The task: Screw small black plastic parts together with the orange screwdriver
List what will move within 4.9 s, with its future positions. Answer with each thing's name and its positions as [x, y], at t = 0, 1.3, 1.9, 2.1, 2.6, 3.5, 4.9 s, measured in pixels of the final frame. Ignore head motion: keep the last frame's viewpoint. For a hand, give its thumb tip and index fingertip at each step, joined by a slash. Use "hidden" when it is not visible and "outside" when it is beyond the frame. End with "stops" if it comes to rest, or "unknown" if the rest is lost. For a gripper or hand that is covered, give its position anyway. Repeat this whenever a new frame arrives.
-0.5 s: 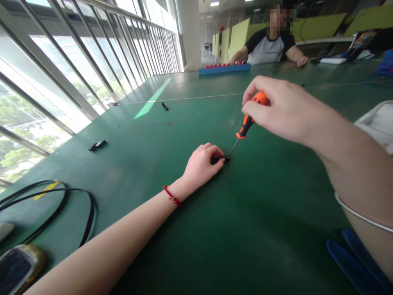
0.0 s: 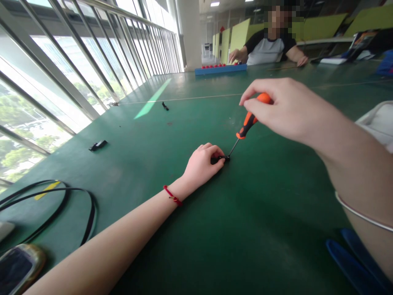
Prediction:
right hand: [244, 103]/[245, 111] [243, 111]/[247, 110] [243, 110]/[246, 113] [240, 107]/[246, 119] [241, 108]/[247, 113] [245, 113]/[250, 111] [242, 110]/[249, 117]

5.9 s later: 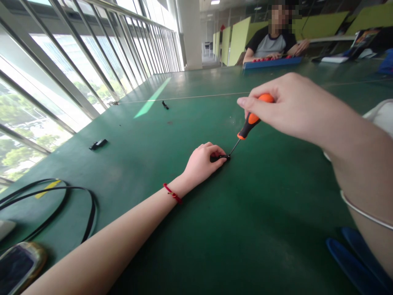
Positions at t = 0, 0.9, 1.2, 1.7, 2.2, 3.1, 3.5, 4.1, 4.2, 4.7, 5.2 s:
right hand: [243, 107]/[252, 119] [237, 114]/[250, 120] [246, 111]/[253, 118] [246, 111]/[251, 118] [247, 112]/[251, 118] [246, 109]/[249, 115] [241, 108]/[250, 117] [247, 109]/[250, 111] [244, 109]/[251, 118] [246, 116]/[251, 106] [244, 110]/[252, 117]

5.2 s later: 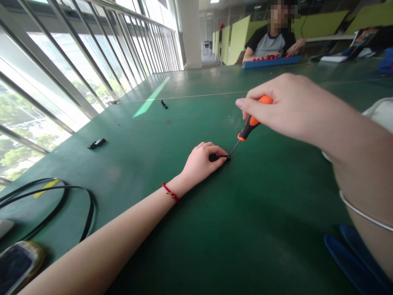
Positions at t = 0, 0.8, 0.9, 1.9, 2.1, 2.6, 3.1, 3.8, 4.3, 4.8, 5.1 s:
orange and black screwdriver: [250, 125] [246, 123] [247, 124] [246, 122] [244, 122] [245, 122] [243, 121] [247, 122] [243, 122] [260, 126] [243, 142]
right hand: [242, 108]/[249, 116] [240, 109]/[246, 112] [238, 109]/[248, 116] [238, 106]/[250, 118] [239, 110]/[245, 113] [238, 111]/[245, 113] [238, 111]/[245, 111] [237, 109]/[244, 112] [238, 118]/[242, 110] [250, 131]/[248, 140] [241, 147]/[237, 147]

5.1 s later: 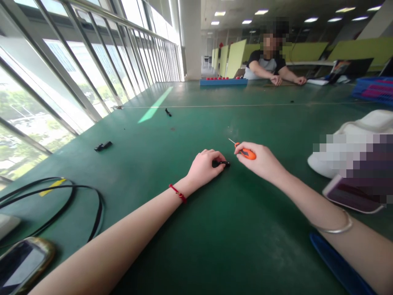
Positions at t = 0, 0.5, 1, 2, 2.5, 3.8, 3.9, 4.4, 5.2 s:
orange and black screwdriver: [243, 150] [235, 157] [236, 158] [238, 156] stops
small black plastic part: [220, 164] [222, 162] [222, 163] [225, 160] [224, 161] [123, 149] [117, 151] [116, 157] [117, 156]
left hand: [223, 165]/[225, 164] [224, 165]/[227, 164] [226, 164]/[227, 164] [227, 161]/[227, 162] [227, 163]/[227, 162] [133, 149]/[125, 148] [128, 152]/[119, 151] [117, 154]/[108, 154] [120, 155]/[112, 155]
right hand: [240, 154]/[237, 154] [232, 166]/[229, 163] [232, 166]/[229, 164] [232, 165]/[230, 162] [233, 163]/[230, 162] stops

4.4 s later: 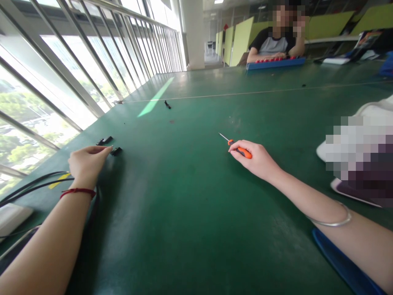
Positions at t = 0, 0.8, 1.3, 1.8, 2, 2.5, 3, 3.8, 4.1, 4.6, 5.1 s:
orange and black screwdriver: [238, 147] [237, 148] [237, 148] [239, 146] [242, 147] [250, 152] [251, 162] [255, 161] [256, 161] [255, 161] [252, 157]
small black plastic part: [115, 152] [116, 151] [116, 150] [126, 145] [175, 139] [214, 149] stops
left hand: [115, 148]/[108, 149] [118, 149]/[111, 150] [119, 150]/[113, 150] [134, 146]/[129, 144] [180, 143]/[177, 141] [217, 152]/[221, 150] stops
right hand: [233, 153]/[230, 155] [233, 155]/[229, 155] [233, 155]/[229, 156] [233, 157]/[231, 149] [236, 152]/[233, 150] [240, 152]/[241, 149] [240, 159]/[241, 161] [239, 154]/[244, 153] [239, 154]/[245, 150] stops

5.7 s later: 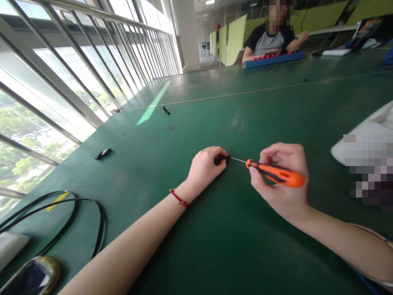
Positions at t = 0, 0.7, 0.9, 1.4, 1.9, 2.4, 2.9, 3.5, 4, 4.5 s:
right hand: [250, 170]/[264, 157] [254, 169]/[264, 161] [250, 169]/[258, 164] [251, 169]/[258, 164] [255, 169]/[265, 157] [253, 169]/[262, 157] [252, 167]/[257, 165] [251, 169]/[261, 158] [250, 167]/[253, 166] [250, 168]/[254, 166]

